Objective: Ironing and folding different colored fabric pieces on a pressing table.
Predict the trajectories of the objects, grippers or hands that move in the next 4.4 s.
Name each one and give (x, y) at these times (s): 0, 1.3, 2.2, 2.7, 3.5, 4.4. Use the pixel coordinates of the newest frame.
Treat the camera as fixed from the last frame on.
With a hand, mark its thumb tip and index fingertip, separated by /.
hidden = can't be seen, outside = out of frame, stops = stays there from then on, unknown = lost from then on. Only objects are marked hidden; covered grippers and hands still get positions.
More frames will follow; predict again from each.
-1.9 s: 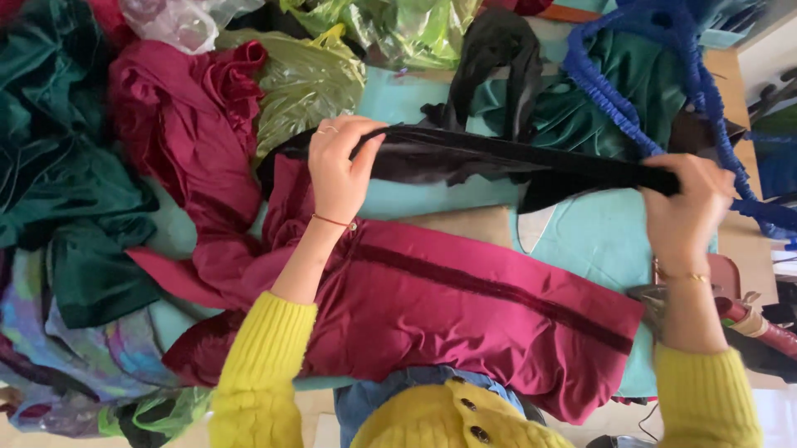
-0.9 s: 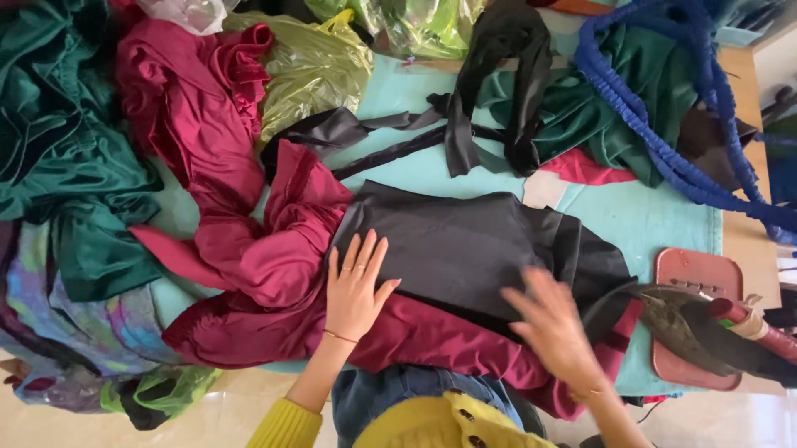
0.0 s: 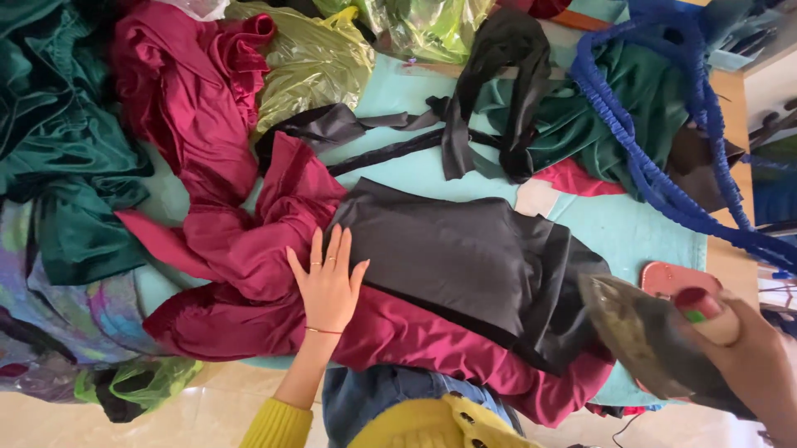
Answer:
steam iron with red handle: (673, 342) (499, 298) (488, 292) (446, 274) (524, 309) (726, 323)
left hand: (366, 259)/(347, 231) (324, 258)/(317, 238) (321, 255)/(312, 231) (311, 263)/(311, 239) (380, 265)/(372, 236) (413, 280)/(414, 278)
right hand: (685, 329)/(708, 299) (492, 299)/(511, 274) (467, 291)/(492, 273) (421, 271)/(446, 251) (502, 316)/(526, 289) (713, 304)/(748, 297)

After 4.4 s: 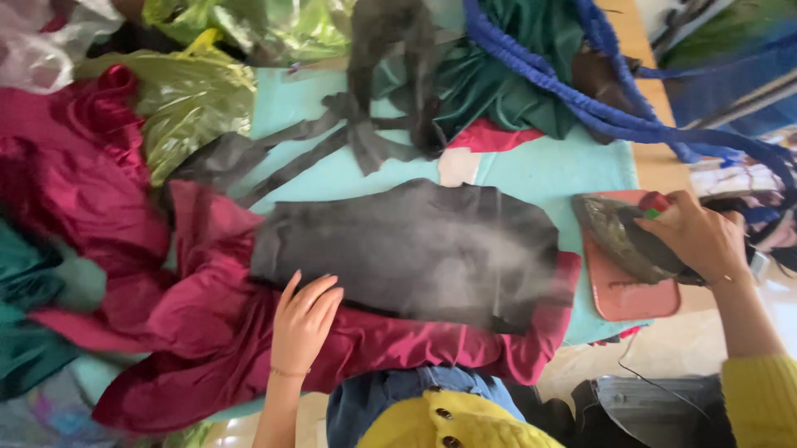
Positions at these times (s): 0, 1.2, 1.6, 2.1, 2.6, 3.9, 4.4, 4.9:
black pressing cloth: (405, 251) (405, 251) (405, 251) (405, 251) (405, 251) (406, 210) (371, 243) (380, 253)
magenta velvet garment: (249, 324) (313, 306) (320, 316) (304, 311) (307, 307) (237, 326) stops
left hand: (338, 295)/(339, 292) (369, 230)/(362, 210) (328, 253)/(312, 251) (270, 246)/(252, 228) (333, 281)/(316, 242) (390, 225)/(389, 209) (259, 269)/(282, 271) (393, 319)/(377, 267)
right hand: (639, 224)/(670, 207) (509, 279)/(518, 243) (491, 264)/(496, 230) (470, 249)/(479, 243) (493, 211)/(499, 202) (467, 224)/(463, 217) (513, 285)/(499, 270) (392, 317)/(384, 272)

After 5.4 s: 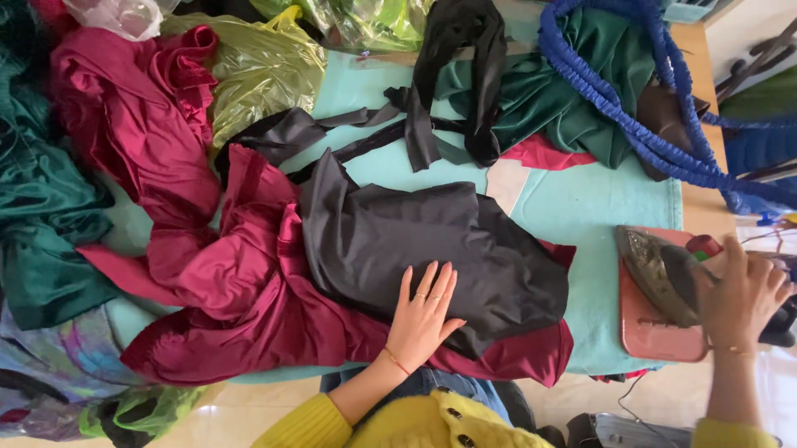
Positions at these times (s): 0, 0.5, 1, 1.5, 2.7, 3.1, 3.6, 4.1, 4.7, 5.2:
black pressing cloth: (430, 249) (430, 249) (430, 249) (430, 249) (430, 249) (430, 249) (437, 249) (446, 132) (427, 130) (427, 130)
magenta velvet garment: (280, 292) (280, 292) (280, 292) (280, 292) (280, 292) (280, 292) (280, 292) (280, 292) (346, 293) (305, 284)
steam iron with red handle: (691, 276) (601, 292) (408, 275) (504, 303) (543, 304) (658, 296) (687, 284) (668, 286) stops
left hand: (463, 319)/(455, 273) (374, 289)/(354, 257) (334, 268)/(329, 249) (335, 267)/(329, 250) (384, 285)/(364, 261) (406, 323)/(405, 317) (411, 266)/(406, 268) (437, 188)/(440, 161) (297, 242)/(294, 234) (117, 250)/(119, 243)
right hand: (691, 266)/(729, 237) (629, 276)/(609, 269) (381, 276)/(406, 256) (499, 307)/(523, 290) (528, 309)/(552, 286) (655, 274)/(676, 270) (688, 261)/(705, 258) (586, 283)/(602, 256) (472, 255)/(477, 221) (536, 281)/(530, 280)

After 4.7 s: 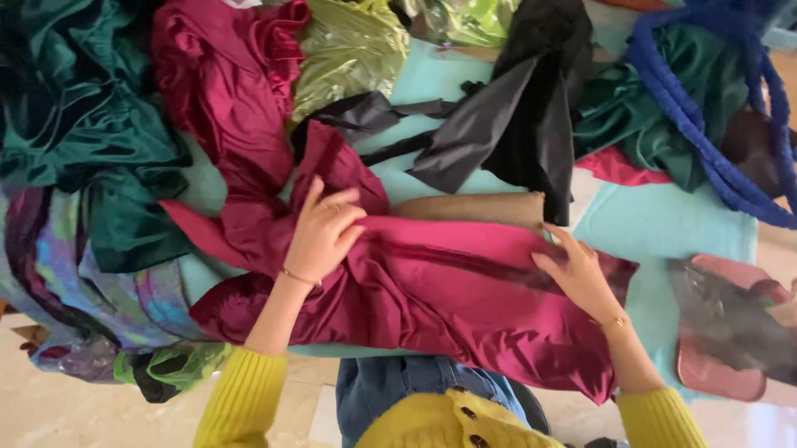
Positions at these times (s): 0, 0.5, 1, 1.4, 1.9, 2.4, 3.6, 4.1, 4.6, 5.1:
magenta velvet garment: (398, 280) (366, 265) (355, 202) (349, 202) (349, 206) (333, 209) (342, 215) (347, 211) (371, 97) (372, 208)
left hand: (366, 223)/(365, 215) (215, 208)/(217, 201) (339, 167)/(338, 153) (431, 311)/(421, 306) (475, 300)/(473, 305) (438, 279)/(423, 263) (397, 285)/(380, 278) (378, 272)/(392, 278) (345, 74)/(361, 77) (422, 256)/(444, 241)
right hand: (535, 259)/(545, 225) (603, 294)/(596, 292) (552, 215)/(547, 208) (535, 232)/(528, 218) (523, 238)/(511, 227) (491, 220)/(473, 212) (558, 179)/(530, 186) (565, 177)/(535, 179) (622, 30)/(591, 16) (561, 244)/(539, 212)

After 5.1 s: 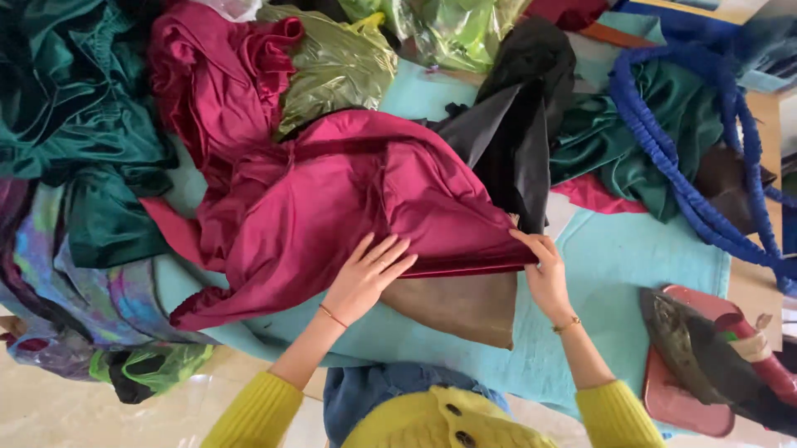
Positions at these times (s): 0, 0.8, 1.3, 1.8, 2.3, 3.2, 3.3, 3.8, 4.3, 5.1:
black pressing cloth: (502, 147) (502, 147) (502, 147) (549, 137) (572, 200) (556, 81) (551, 94) (433, 246) stops
magenta velvet garment: (342, 218) (344, 216) (283, 212) stops
left hand: (393, 268)/(415, 255) (431, 306)/(434, 266) (444, 319)/(444, 283) (447, 260)/(454, 235) (535, 202)/(520, 194) (390, 8)/outside (376, 51)/(379, 33) (421, 343)/(413, 328) (443, 282)/(444, 245) (423, 305)/(420, 263)
right hand: (532, 265)/(512, 232) (496, 287)/(506, 247) (537, 218)/(541, 204) (645, 122)/(642, 132) (615, 166)/(609, 167) outside (781, 84)/(777, 99) (579, 255)/(575, 243) (510, 301)/(511, 299) (574, 304)/(589, 271)

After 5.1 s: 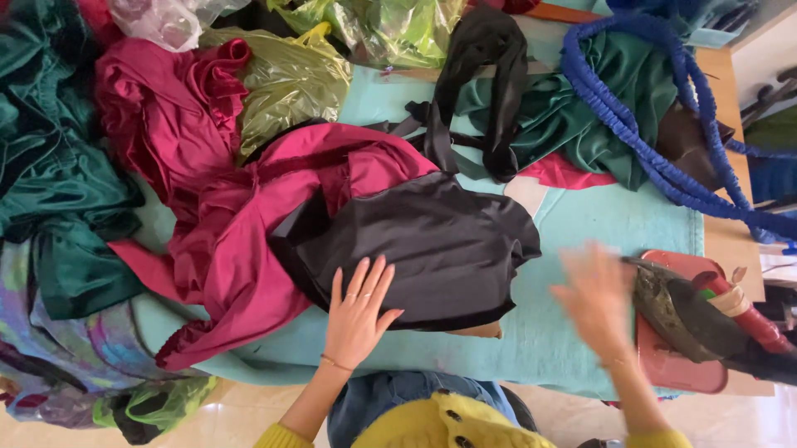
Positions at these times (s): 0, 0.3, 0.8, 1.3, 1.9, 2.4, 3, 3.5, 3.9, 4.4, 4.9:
black pressing cloth: (411, 255) (411, 255) (411, 255) (411, 255) (411, 255) (411, 255) (411, 255) (411, 255) (411, 255) (436, 198) (400, 163)
magenta velvet garment: (255, 230) (255, 230) (255, 230) (255, 230) (255, 230) (255, 230) (255, 230) (255, 230) (255, 230) (255, 230) (282, 241)
steam iron with red handle: (707, 315) (685, 316) (490, 306) (310, 292) (340, 294) (349, 298) (442, 290) (569, 303) (689, 336) (691, 329) (694, 331)
left hand: (403, 309)/(393, 268) (380, 312)/(363, 278) (349, 298)/(346, 282) (333, 294)/(338, 281) (327, 292)/(329, 276) (326, 291)/(327, 274) (328, 292)/(327, 274) (405, 337)/(394, 304) (396, 328)/(394, 329) (419, 149)/(420, 151) (413, 249)/(414, 223)
right hand: (553, 285)/(561, 251) (694, 309)/(719, 290) (542, 290)/(554, 272) (423, 288)/(445, 256) (415, 294)/(437, 265) (406, 295)/(434, 268) (466, 289)/(493, 265) (579, 297)/(596, 282) (705, 309)/(717, 321) (715, 297)/(719, 301) (527, 264)/(542, 230)

